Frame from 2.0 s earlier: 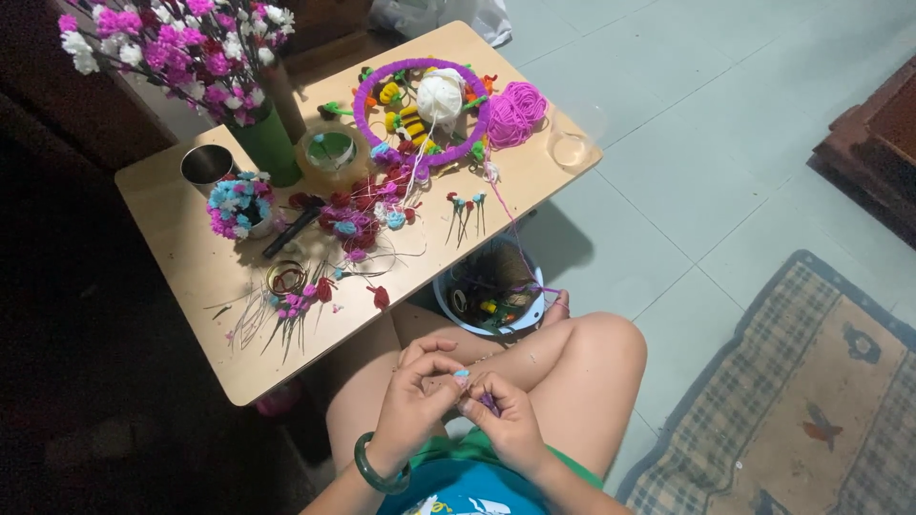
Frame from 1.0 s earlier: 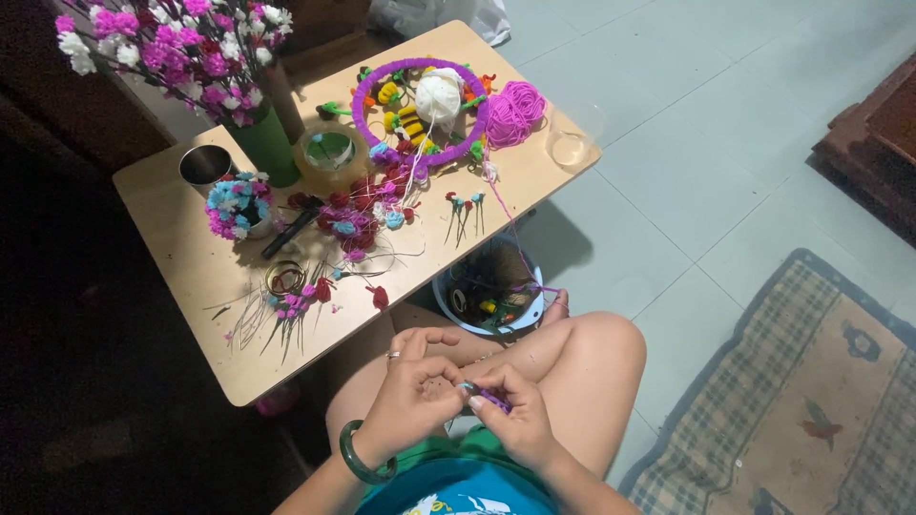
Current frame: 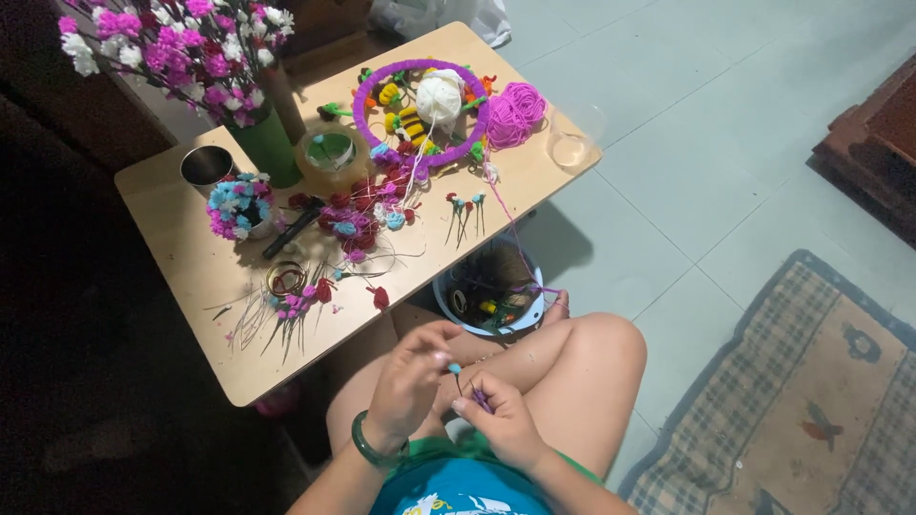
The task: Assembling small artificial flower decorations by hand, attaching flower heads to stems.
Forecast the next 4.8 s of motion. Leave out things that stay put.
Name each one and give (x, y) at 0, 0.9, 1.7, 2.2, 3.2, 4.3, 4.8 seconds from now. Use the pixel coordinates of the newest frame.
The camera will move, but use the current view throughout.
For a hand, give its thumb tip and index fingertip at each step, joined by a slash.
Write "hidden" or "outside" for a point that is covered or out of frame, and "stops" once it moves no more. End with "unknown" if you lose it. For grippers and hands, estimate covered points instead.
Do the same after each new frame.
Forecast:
small blue flower on wire stem: (455, 370) (455, 372) (463, 388) (458, 386) (456, 370) (464, 389) (442, 368)
purple thread snips: (482, 401) (483, 391) (488, 398) (487, 391) (488, 396) (491, 399) (483, 374)
left hand: (441, 361)/(446, 354) (453, 381)/(457, 378) (459, 397)/(461, 398) (455, 393)/(456, 394) (456, 383)/(461, 377) (461, 401)/(459, 404) (440, 377)/(445, 375)
right hand: (460, 406)/(465, 409) (474, 400)/(462, 381) (474, 404)/(473, 393) (478, 398)/(475, 389) (464, 399)/(466, 402) (477, 403)/(477, 394) (489, 374)/(470, 368)

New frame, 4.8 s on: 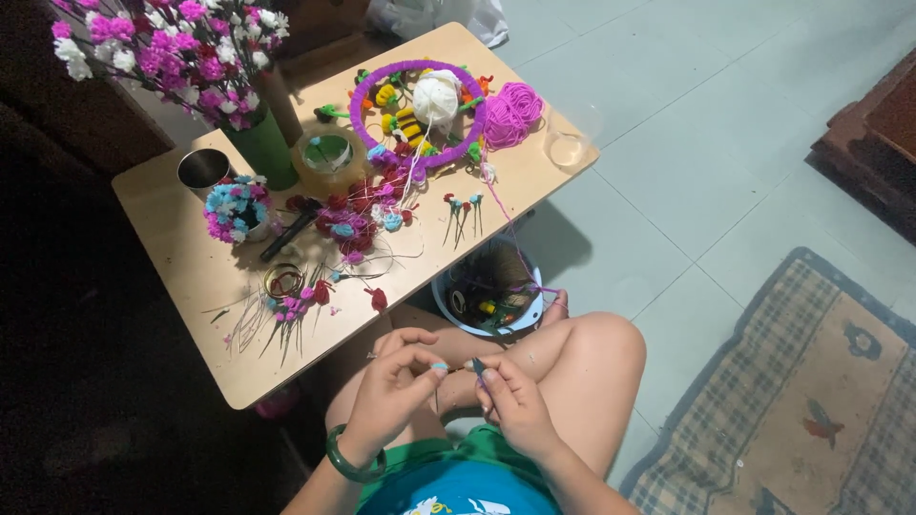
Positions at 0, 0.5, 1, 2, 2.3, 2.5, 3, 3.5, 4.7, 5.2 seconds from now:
small blue flower on wire stem: (441, 368) (419, 341) (426, 338) (454, 349) (480, 347) (469, 346) (472, 380) (468, 380) (464, 364) (470, 379)
purple thread snips: (482, 373) (510, 374) (483, 389) (489, 385) (505, 376) (502, 378) (499, 387) (494, 393) (484, 401) (495, 387)
left hand: (439, 377)/(444, 375) (415, 347)/(424, 335) (426, 348)/(435, 335) (400, 324)/(389, 291) (425, 368)/(420, 328) (458, 381)/(456, 355) (473, 394)/(474, 381) (466, 392)/(468, 383) (462, 374)/(467, 366) (460, 390)/(466, 392)
right hand: (488, 373)/(469, 367) (484, 374)/(488, 379) (457, 397)/(463, 401) (465, 386)/(457, 379) (472, 381)/(482, 387) (471, 382)/(480, 388) (473, 389)/(474, 382) (466, 394)/(464, 390) (489, 380)/(465, 371) (487, 397)/(479, 379)

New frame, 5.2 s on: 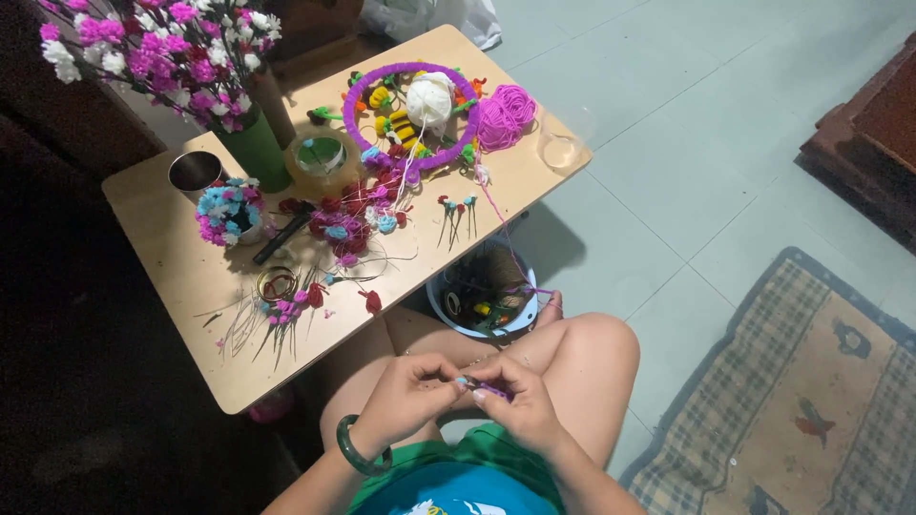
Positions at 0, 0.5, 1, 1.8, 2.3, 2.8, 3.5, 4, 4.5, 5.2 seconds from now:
small blue flower on wire stem: (462, 381) (466, 384) (463, 389) (465, 367) (461, 356) (457, 358) (477, 352) (461, 356) (459, 367) (476, 241)
purple thread snips: (488, 389) (489, 391) (491, 394) (522, 374) (491, 388) (492, 391) (504, 382) (494, 384) (493, 390) (504, 262)
left hand: (453, 393)/(459, 394) (459, 393)/(465, 393) (458, 400)/(463, 400) (461, 374)/(468, 371) (458, 362)/(464, 357) (465, 384)/(469, 369) (398, 372)/(409, 353) (455, 377)/(457, 358) (461, 382)/(462, 376) (423, 383)/(408, 349)
right hand: (480, 398)/(472, 381) (480, 399)/(474, 385) (479, 402)/(473, 389) (516, 381)/(492, 364) (468, 390)/(464, 388) (469, 392)/(462, 387) (480, 380)/(473, 377) (468, 386)/(465, 379) (464, 389)/(461, 381) (483, 265)/(497, 244)

